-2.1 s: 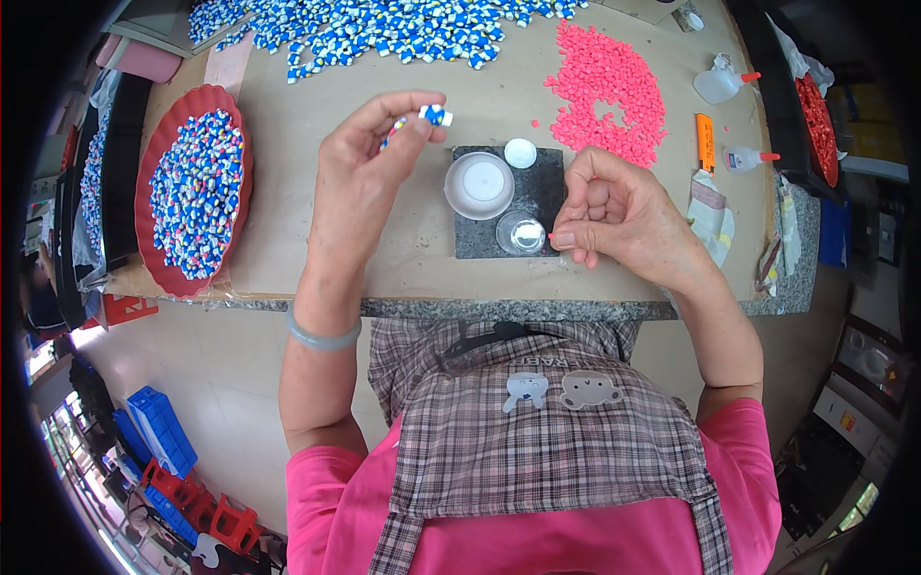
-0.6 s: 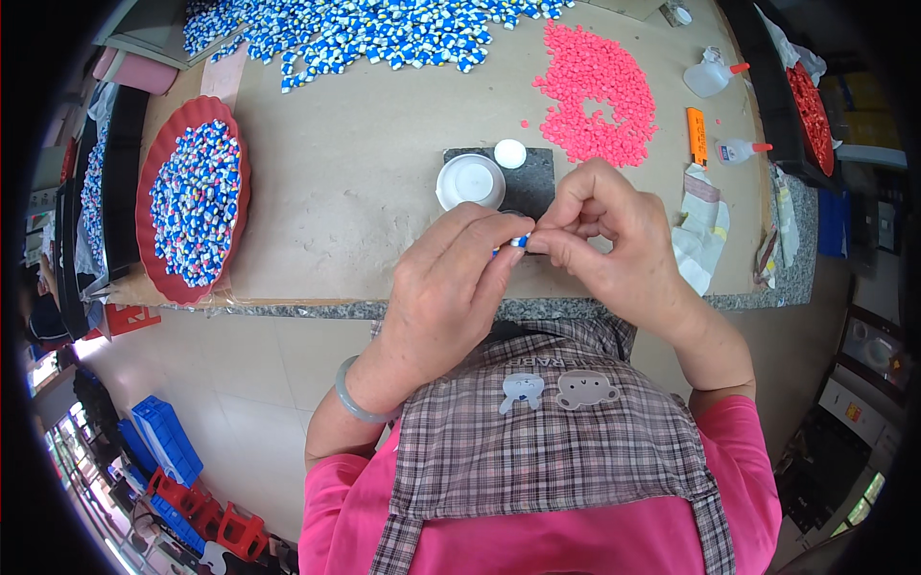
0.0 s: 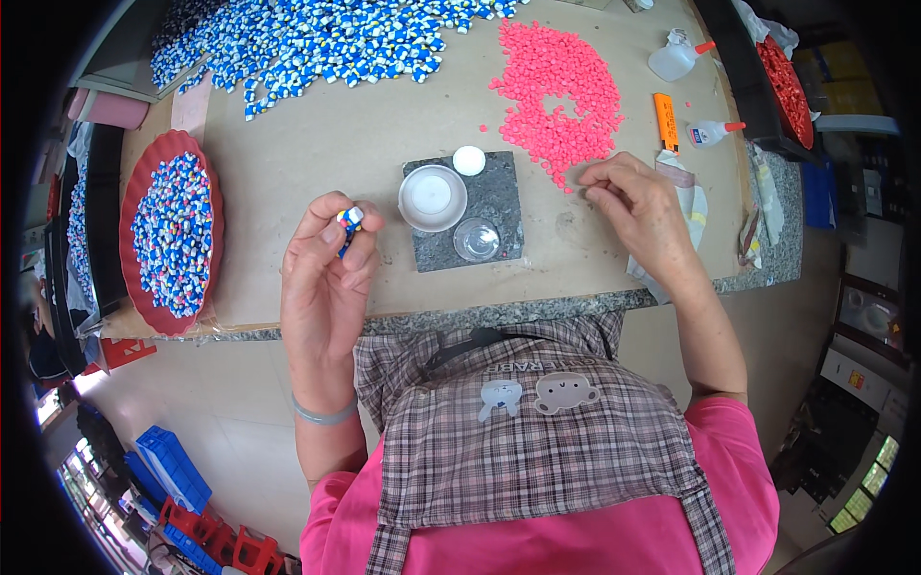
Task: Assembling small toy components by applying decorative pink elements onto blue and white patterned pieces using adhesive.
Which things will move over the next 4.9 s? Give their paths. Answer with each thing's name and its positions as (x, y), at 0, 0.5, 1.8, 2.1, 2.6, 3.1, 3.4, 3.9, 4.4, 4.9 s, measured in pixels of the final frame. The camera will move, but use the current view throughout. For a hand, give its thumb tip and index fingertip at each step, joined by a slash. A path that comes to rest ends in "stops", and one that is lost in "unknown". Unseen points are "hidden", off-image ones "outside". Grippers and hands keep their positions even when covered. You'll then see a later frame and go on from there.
bunch of blue and white toy pieces: (350, 227) (345, 225) (351, 108) (351, 112) (351, 119) (351, 128) (357, 153) (374, 168) (375, 190) (366, 218)
small pink decoration: hidden hidden hidden hidden (553, 207) (541, 219) (533, 227) (522, 234) (506, 237) (501, 239)
left hand: (334, 226)/(347, 193) (326, 214)/(350, 185) (392, 92)/(395, 87) (426, 82)/(415, 66) (379, 71)/(381, 66) (337, 108)/(363, 100) (341, 132)/(370, 118) (370, 166)/(390, 147) (377, 189)/(398, 162) (403, 207)/(408, 181)
right hand: (595, 193)/(593, 181) (578, 197)/(576, 188) (573, 204)/(570, 197) (570, 214)/(563, 203) (557, 209)/(544, 203) (554, 218)/(551, 211) (540, 221)/(535, 212) (530, 236)/(528, 223) (511, 240)/(531, 209) (509, 242)/(532, 211)

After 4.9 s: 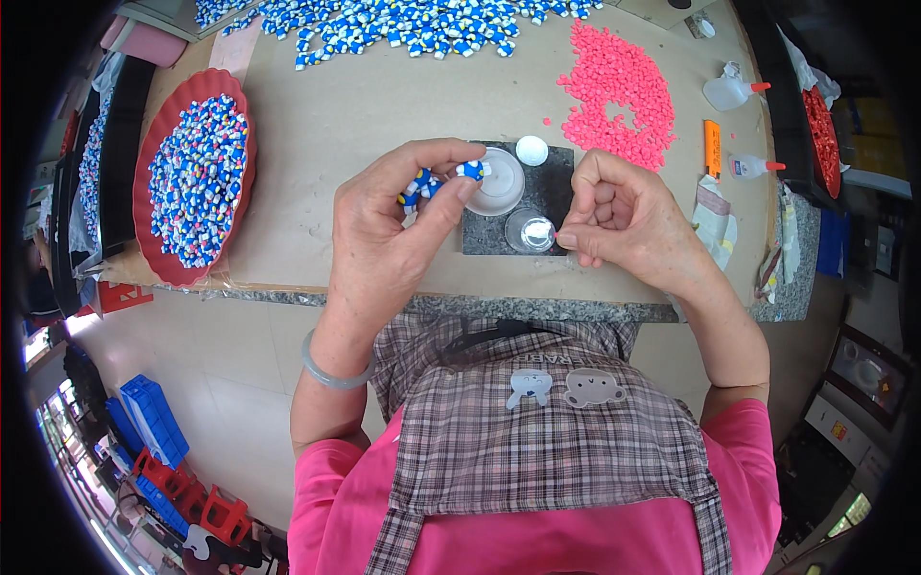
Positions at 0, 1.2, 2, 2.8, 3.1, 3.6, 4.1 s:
bunch of blue and white toy pieces: (424, 188) (518, 228) (479, 205) (391, 175) (374, 181) (346, 165) hidden
left hand: (466, 184)/(475, 159) (529, 230)/(551, 201) (497, 213)/(509, 185) (369, 151)/(404, 149) (350, 151)/(372, 156) (345, 116)/(374, 103) (420, 62)/(411, 50)
right hand: (560, 238)/(589, 212) (559, 226)/(594, 205) (664, 165)/(669, 170) (612, 205)/(618, 198) (623, 211)/(629, 205) (626, 218)/(628, 214) (626, 222)/(630, 214)

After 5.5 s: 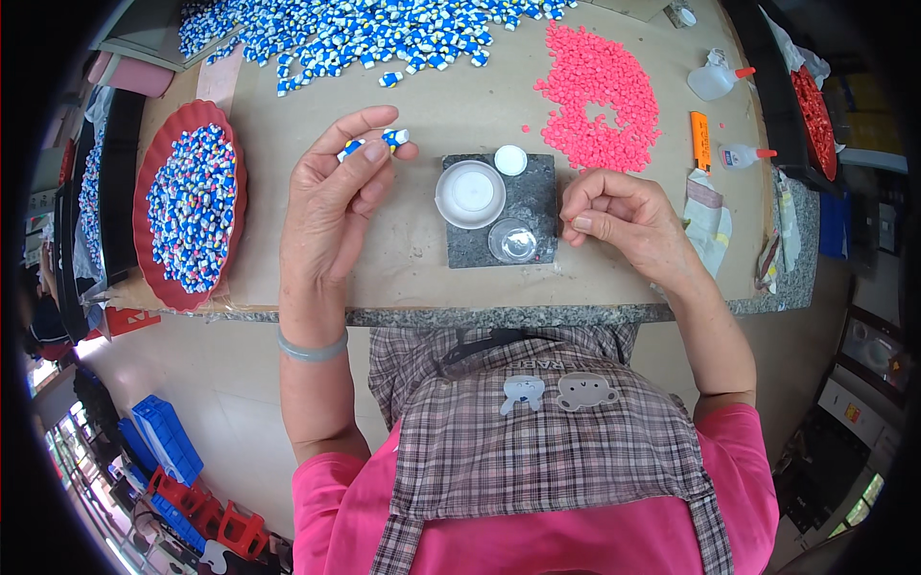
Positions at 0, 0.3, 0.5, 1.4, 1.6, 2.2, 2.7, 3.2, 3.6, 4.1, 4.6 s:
bunch of blue and white toy pieces: (367, 144) (371, 156) (380, 164) (383, 212) (389, 221) (442, 253) (467, 261) (448, 255) (399, 218) (369, 211) (318, 142)
small pink decoration: hidden (565, 228) (562, 228) (542, 242) (538, 243) (526, 235) (523, 232) (520, 227) (406, 192) hidden hidden
left hand: (378, 141)/(392, 111) (382, 157)/(396, 128) (394, 164)/(407, 134) (437, 202)/(444, 176) (445, 213)/(454, 183) (493, 243)/(506, 212) (507, 247)/(522, 217) (502, 244)/(506, 206) (388, 198)/(419, 163) (353, 181)/(384, 160) (353, 120)/(367, 108)
right hand: (577, 216)/(569, 211) (570, 221)/(565, 211) (568, 223)/(568, 210) (548, 240)/(565, 209) (548, 244)/(563, 212) (536, 232)/(566, 199) (534, 234)/(557, 201) (559, 212)/(586, 190) (625, 193)/(625, 182) (609, 200)/(609, 190) (609, 204)/(615, 201)

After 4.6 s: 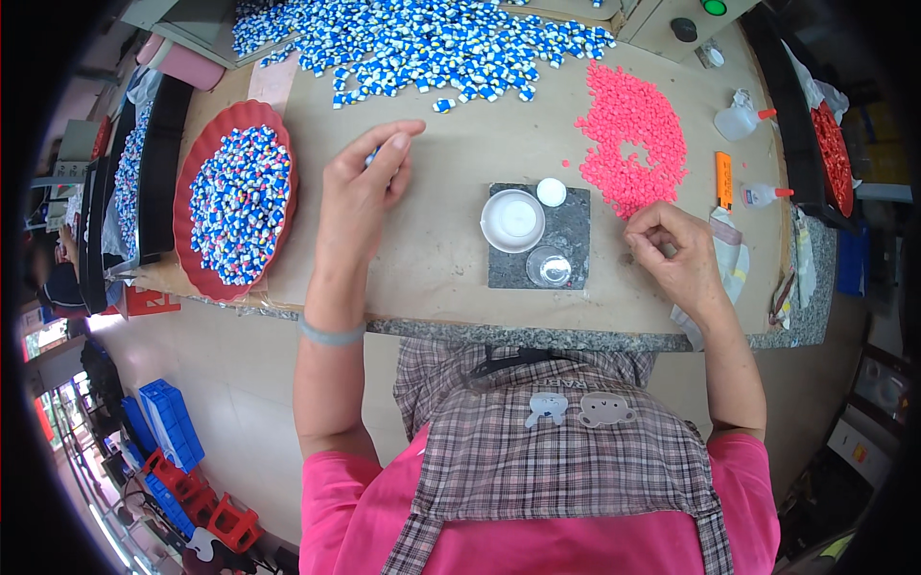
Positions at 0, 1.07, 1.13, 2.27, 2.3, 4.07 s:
bunch of blue and white toy pieces: (371, 157) (402, 189) (399, 195) (420, 225) (420, 226) (431, 224)
blue and white toy piece: (445, 103) (425, 163) (423, 169) (449, 210) (448, 211) (465, 219)
left hand: (406, 140)/(419, 130) (412, 159)/(432, 151) (409, 168)/(430, 156) (435, 215)/(456, 200) (436, 216)/(457, 201) (452, 223)/(473, 208)
right hand: (635, 237)/(641, 234) (618, 234)/(608, 224) (618, 235)/(609, 225) (626, 236)/(615, 228) (626, 235)/(616, 227) (608, 243)/(602, 237)

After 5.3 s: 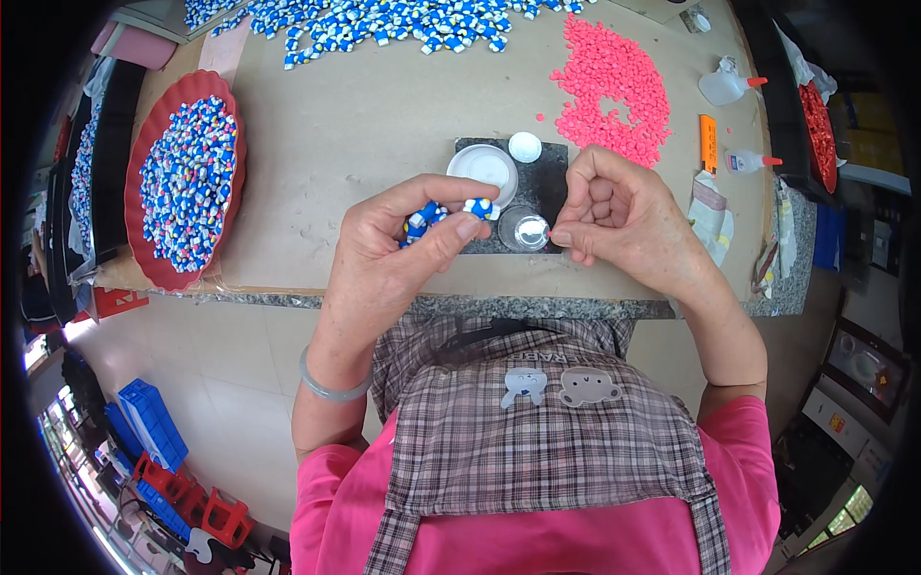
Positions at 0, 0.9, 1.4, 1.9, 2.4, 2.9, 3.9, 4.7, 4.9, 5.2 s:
bunch of blue and white toy pieces: (423, 223) (461, 243) (466, 251) (402, 214) (384, 216) (258, 187) hidden hidden hidden hidden
blue and white toy piece: (482, 208) (522, 221) (511, 222) (423, 187) (400, 188) hidden hidden hidden hidden hidden
left hand: (477, 222)/(488, 197) (519, 240)/(524, 205) (505, 232)/(517, 200) (399, 177)/(427, 166) (377, 177)/(408, 160) (233, 155)/(258, 137) (239, 108)/(230, 83) (445, 51)/(444, 41) (438, 47)/(438, 43) (431, 66)/(446, 39)
right hand: (556, 235)/(579, 209) (547, 227)/(580, 196) (531, 224)/(557, 210) (637, 186)/(635, 172) (620, 195)/(617, 188) (620, 201)/(624, 193) (617, 207)/(619, 196) (627, 206)/(624, 195) (618, 210)/(622, 205) (618, 216)/(622, 212)

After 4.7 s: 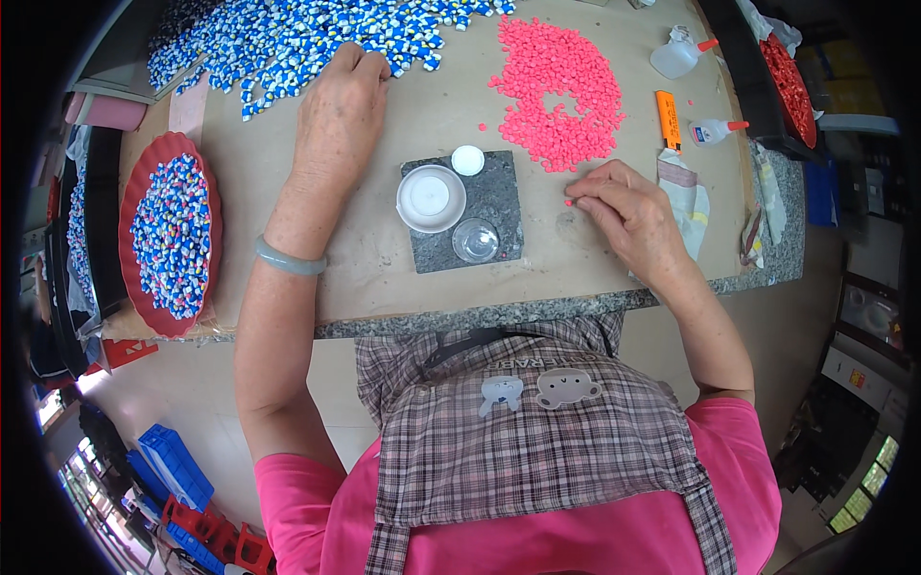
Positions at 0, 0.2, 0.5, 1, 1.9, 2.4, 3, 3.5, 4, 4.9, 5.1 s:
blue and white toy piece: hidden hidden (366, 93) (377, 154) (369, 181) (374, 193) (353, 188) (325, 241) (346, 302) (324, 343) (278, 349)
small pink decoration: (568, 201) hidden hidden hidden hidden (514, 223) hidden hidden hidden hidden hidden
left hand: (382, 81)/(379, 71) (375, 77)/(374, 74) (369, 98)/(378, 69) (370, 159)/(381, 132) (360, 187)/(374, 161) (366, 200)/(378, 171) (343, 201)/(352, 166) (316, 250)/(322, 218) (339, 314)/(343, 279) (319, 353)/(318, 322) (276, 359)/(272, 331)
right hand: (586, 201)/(581, 191) (577, 206)/(579, 201) (577, 213)/(581, 208) (549, 213)/(554, 209) (529, 212)/(525, 208) (527, 223)/(531, 203) (522, 284)/(521, 274) (513, 319)/(504, 312) (506, 370)/(493, 363) (479, 265)/(463, 234) (476, 258)/(458, 231)

